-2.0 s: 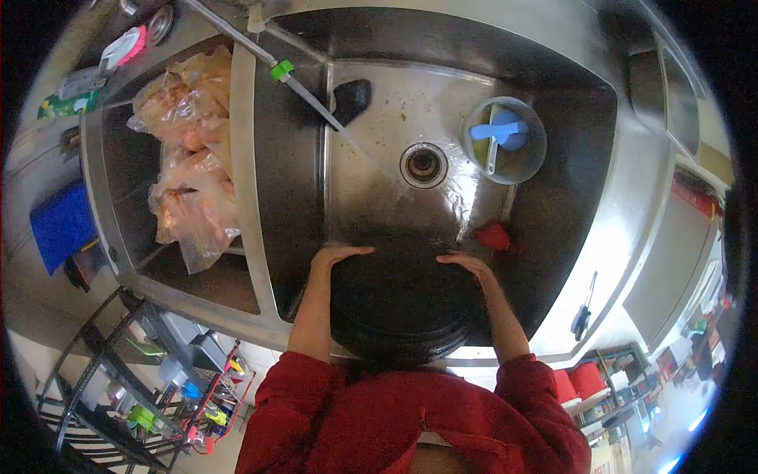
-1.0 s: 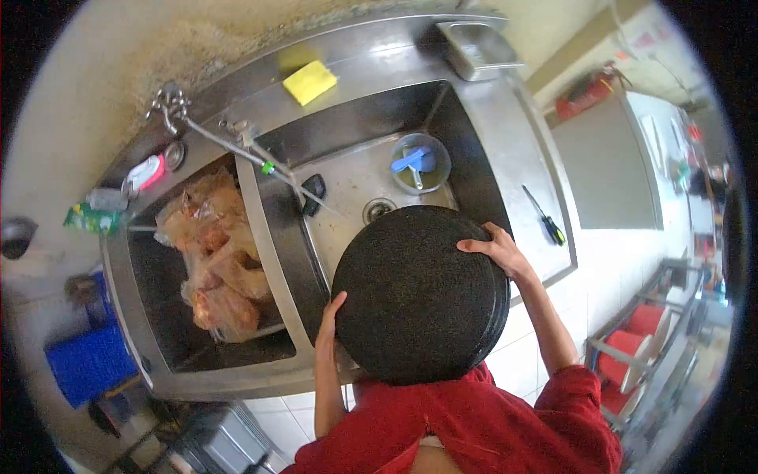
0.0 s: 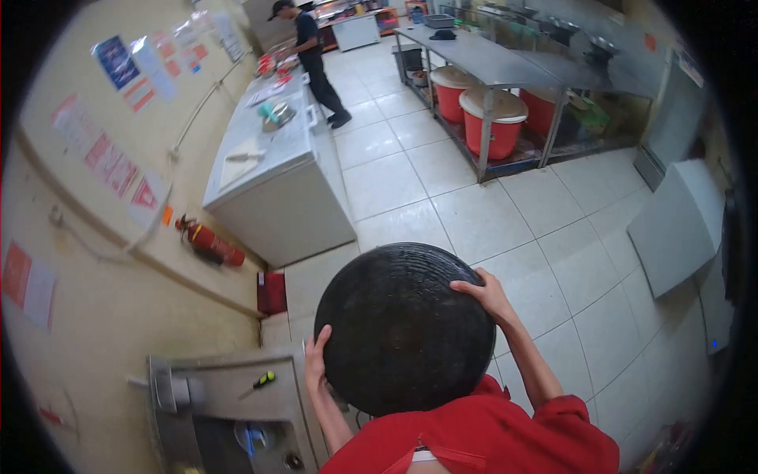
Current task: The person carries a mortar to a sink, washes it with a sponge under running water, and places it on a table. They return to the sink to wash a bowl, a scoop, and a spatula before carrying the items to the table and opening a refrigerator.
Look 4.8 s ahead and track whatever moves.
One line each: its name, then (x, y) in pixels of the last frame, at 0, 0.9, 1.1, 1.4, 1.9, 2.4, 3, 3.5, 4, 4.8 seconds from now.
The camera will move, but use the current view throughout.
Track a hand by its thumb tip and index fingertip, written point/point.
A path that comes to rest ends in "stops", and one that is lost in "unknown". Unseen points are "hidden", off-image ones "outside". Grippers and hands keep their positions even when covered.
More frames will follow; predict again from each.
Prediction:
round black stone mortar: (404, 328) (491, 106) (491, 92) (496, 69) (496, 68) (492, 70) (496, 66) (491, 55) (494, 53) hidden
left hand: (322, 327)/(326, 324) (464, 87)/(455, 98) (466, 75)/(459, 85) (472, 58)/(468, 69) (480, 59)/(476, 68) (474, 61)/(473, 73) (481, 61)/(474, 66) (484, 57)/(481, 57) (486, 63)/(486, 57) (505, 255)/(514, 261)
right hand: (454, 283)/(463, 281) (525, 99)/(526, 107) (520, 91)/(522, 98) (518, 67)/(519, 74) (519, 67)/(520, 75) (514, 65)/(517, 75) (516, 59)/(520, 70) (507, 34)/(512, 37) (447, 181)/(443, 186) (373, 195)/(370, 192)

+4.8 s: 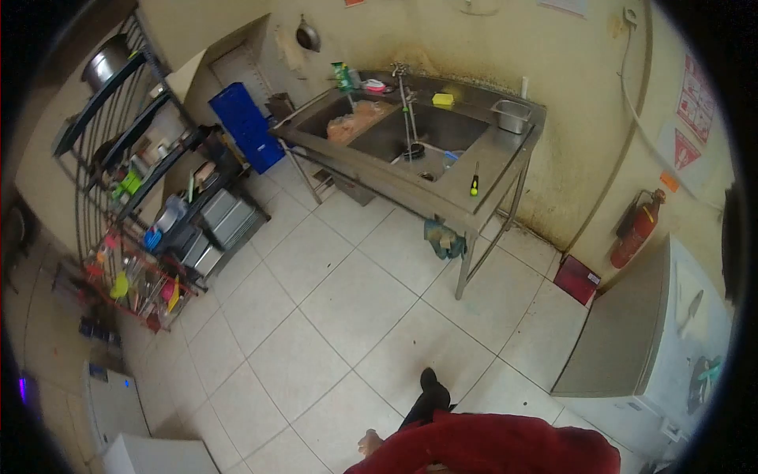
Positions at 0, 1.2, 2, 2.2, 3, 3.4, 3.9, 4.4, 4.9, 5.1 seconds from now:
black stone pestle: (415, 152) (415, 152) (407, 162) (406, 161) (403, 146) (395, 144) (398, 135) (398, 138) (400, 132) (398, 140)
yellow sponge: (443, 100) (443, 100) (438, 100) (421, 127) (415, 160) (402, 137) (410, 134) (409, 140) (407, 135) (401, 132)
left hand: (362, 432)/(352, 430) (406, 146)/(404, 144) (406, 161)/(404, 162) (403, 162)/(404, 158) (402, 145)/(403, 142) (399, 134)/(406, 141) (400, 128)/(407, 132) (401, 129)/(407, 135) (402, 124)/(409, 128) (402, 131)/(409, 135)
right hand: (547, 425)/(553, 425) (438, 202)/(444, 201) (430, 97)/(432, 89) (415, 119)/(420, 111) (413, 146)/(411, 151) (402, 129)/(405, 126) (406, 129)/(410, 123) (406, 131)/(410, 129) (406, 127)/(409, 123) (403, 125)/(405, 120)

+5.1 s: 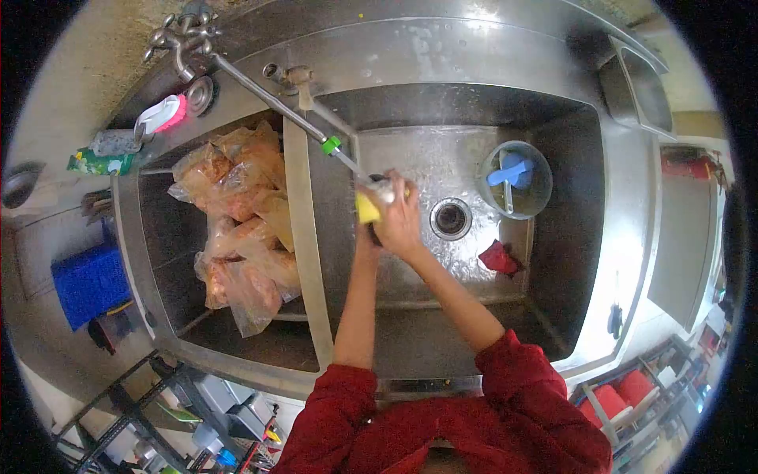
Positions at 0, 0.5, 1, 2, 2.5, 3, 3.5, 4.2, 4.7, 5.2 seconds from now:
black stone pestle: (374, 225) (381, 204) (384, 199) (365, 201) (397, 231) (395, 244) (388, 244) (387, 273) (476, 384) (598, 452)
yellow sponge: (368, 206) (461, 165) (646, 93) stops
left hand: (360, 195)/(381, 188) (366, 188)/(389, 189) (386, 188)/(386, 189) (357, 189)/(376, 182) (403, 221)/(405, 225) (403, 235)/(405, 238) (395, 234)/(398, 237) (399, 264)/(395, 268) (489, 375)/(486, 371) (598, 447)/(596, 447)
right hand: (380, 209)/(367, 187) (458, 161)/(456, 163) (548, 67)/(540, 61) (311, 152)/(317, 132) (188, 37)/(209, 24) (191, 25)/(192, 40) (200, 33)/(210, 38) (434, 250)/(437, 214) (547, 439)/(552, 425) (593, 457)/(605, 444)

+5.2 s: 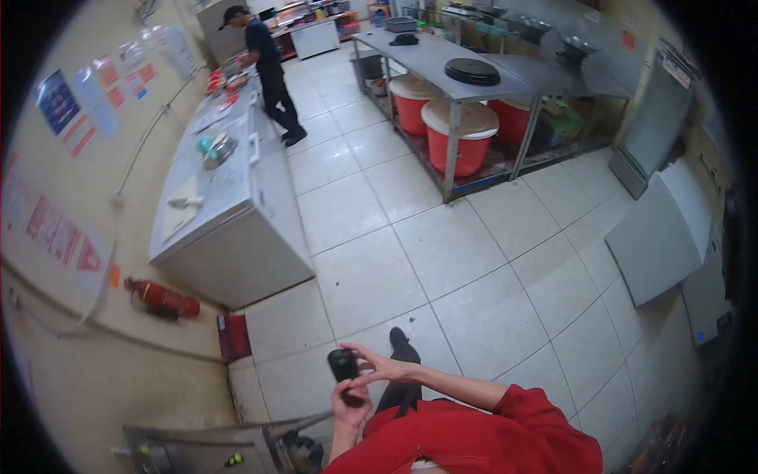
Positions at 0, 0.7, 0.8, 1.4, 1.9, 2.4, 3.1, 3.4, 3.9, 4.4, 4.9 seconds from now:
black stone pestle: (347, 376) (462, 75) (467, 59) (471, 60) hidden hidden hidden hidden hidden hidden hidden
yellow sponge: (148, 452) (148, 452) (148, 452) (148, 452) (148, 452) (148, 452) (148, 452) (148, 452) (148, 452) (147, 453) outside
left hand: (342, 379)/(350, 375) (376, 197)/(374, 199) (361, 231)/(357, 236) (410, 213)/(411, 223) (499, 299)/(503, 310) (476, 402)/(484, 406) unknown
right hand: (360, 379)/(346, 344) (457, 74)/(465, 64) (463, 60)/(469, 49) (464, 58)/(472, 52) (368, 139)/(364, 131) (263, 459)/(254, 465) outside outside outside (146, 459)/(138, 453) outside

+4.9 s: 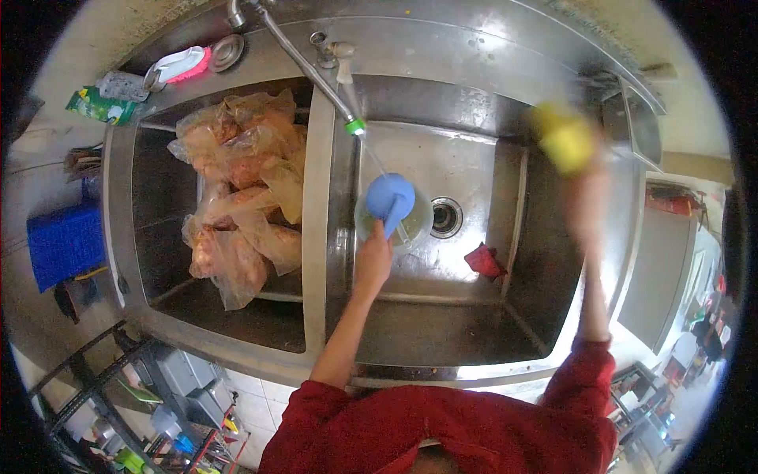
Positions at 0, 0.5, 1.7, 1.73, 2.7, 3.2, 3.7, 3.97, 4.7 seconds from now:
yellow sponge: (564, 137) (427, 191) (431, 214) (432, 211) (473, 203) (383, 203) (394, 175) (410, 190) (446, 202)
blue plastic scoop: (391, 200) (384, 201) (425, 208) (426, 206) (480, 199) (475, 185) stops
white plastic spatula: (402, 231) (402, 231) (402, 231) (402, 231) (387, 209) (395, 206) (389, 213) (383, 213) (451, 234)
left hand: (389, 233)/(377, 223) (371, 217)/(384, 227) (404, 215)/(413, 233) (407, 217)/(417, 235) (395, 218)/(398, 222) (396, 226)/(394, 234) (386, 227)/(390, 243) (377, 225)/(376, 239) (457, 237)/(461, 247)
right hand: (566, 149)/(571, 128) (427, 189)/(420, 178) (413, 218)/(423, 209) (413, 216)/(425, 210) (463, 199)/(475, 198) (400, 219)/(389, 198) (402, 187)/(397, 175) (417, 201)/(413, 197) (442, 207)/(444, 193)

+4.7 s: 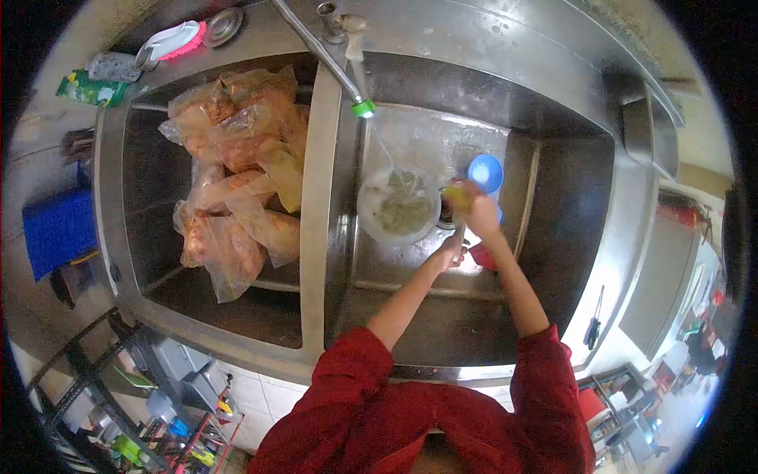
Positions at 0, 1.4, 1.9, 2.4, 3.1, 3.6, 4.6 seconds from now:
yellow sponge: (457, 196) hidden (484, 216) (410, 203) (397, 208) (388, 211) (381, 195)
clear plastic bowl: (398, 205) (425, 242) (428, 213) (412, 202) (400, 194) (416, 202) (414, 197)
white plastic spatula: (458, 228) hidden (445, 264) stops
left hand: (464, 230)/(467, 241) (434, 278)/(430, 266) (400, 250)/(396, 240) (386, 218)/(373, 196) (390, 224)/(363, 206) (389, 221)/(364, 204) (392, 221)/(372, 195)
right hand: (453, 200)/(455, 185) (458, 250)/(459, 247) (447, 229)/(448, 225) (420, 209)/(417, 197) (399, 213)/(402, 207) (390, 208)/(394, 199) (386, 195)/(387, 188)

